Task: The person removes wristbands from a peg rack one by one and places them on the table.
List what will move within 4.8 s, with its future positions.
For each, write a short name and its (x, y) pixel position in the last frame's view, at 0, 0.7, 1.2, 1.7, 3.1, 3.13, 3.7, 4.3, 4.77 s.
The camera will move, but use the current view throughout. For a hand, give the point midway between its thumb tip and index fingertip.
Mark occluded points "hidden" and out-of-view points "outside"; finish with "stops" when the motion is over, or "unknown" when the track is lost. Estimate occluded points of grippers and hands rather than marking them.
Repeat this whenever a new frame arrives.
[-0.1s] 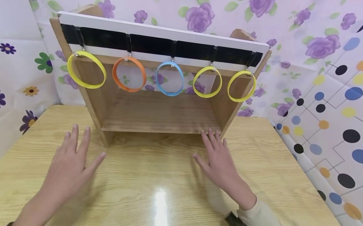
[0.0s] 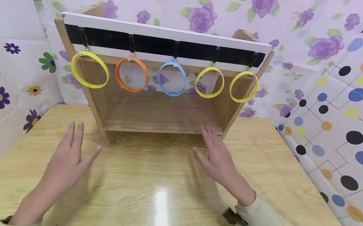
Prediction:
yellow wristband: (90, 70) (90, 70) (90, 70) (91, 70) (104, 93) (108, 95) (153, 120) (185, 132) (204, 143)
left hand: (93, 133) (94, 108) (98, 109) stops
right hand: (194, 137) (125, 101) (115, 86) (107, 81) (123, 100) (126, 101) (165, 119) (193, 130) (210, 139)

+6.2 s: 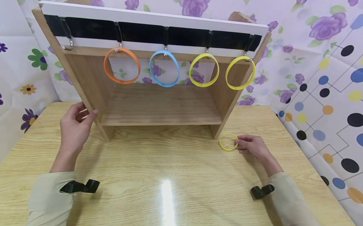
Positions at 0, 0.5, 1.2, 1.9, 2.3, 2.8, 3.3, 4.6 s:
orange wristband: (122, 66) (122, 66) (122, 66) (122, 66) (122, 66) (122, 66) (116, 64) (160, 117)
right hand: (232, 139) (232, 139) (219, 132) (171, 101) (143, 86) (131, 78) (128, 69) (169, 115)

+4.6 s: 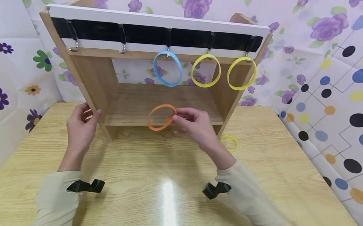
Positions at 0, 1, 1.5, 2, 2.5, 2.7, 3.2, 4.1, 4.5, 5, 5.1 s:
orange wristband: (162, 117) (218, 131) (237, 138) (247, 140) (246, 144) stops
right hand: (171, 115) (223, 128) (240, 132) (251, 134) (248, 140) (249, 141) (246, 133) (199, 104) (180, 85) (171, 83) (170, 83)

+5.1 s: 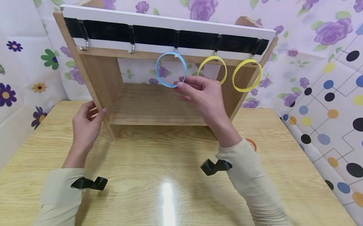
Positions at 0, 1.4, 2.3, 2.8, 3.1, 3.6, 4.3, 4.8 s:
blue wristband: (171, 70) (198, 106) (234, 128) (253, 134) (263, 137) (267, 144) stops
right hand: (176, 83) (206, 106) (237, 125) (257, 130) (266, 135) (270, 140) (266, 143) (266, 139)

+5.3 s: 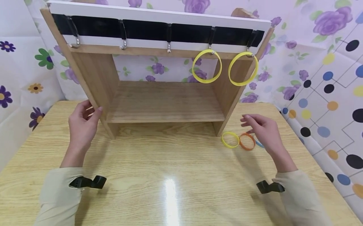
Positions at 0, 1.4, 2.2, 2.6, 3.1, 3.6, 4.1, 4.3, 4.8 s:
yellow wristband: (207, 67) (207, 64) (186, 92) (200, 113) (214, 127) (223, 148) (232, 157) (235, 159) (236, 158)
right hand: (240, 116) (209, 78) (196, 97) (204, 114) (217, 126) (227, 144) (236, 151) (239, 152) (239, 153)

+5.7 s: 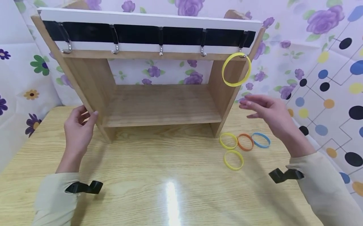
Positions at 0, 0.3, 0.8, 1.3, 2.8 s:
yellow wristband: (237, 69) (237, 69) (238, 70) (237, 60) (255, 137)
right hand: (240, 102) (232, 90) (236, 83) (240, 70) (257, 132)

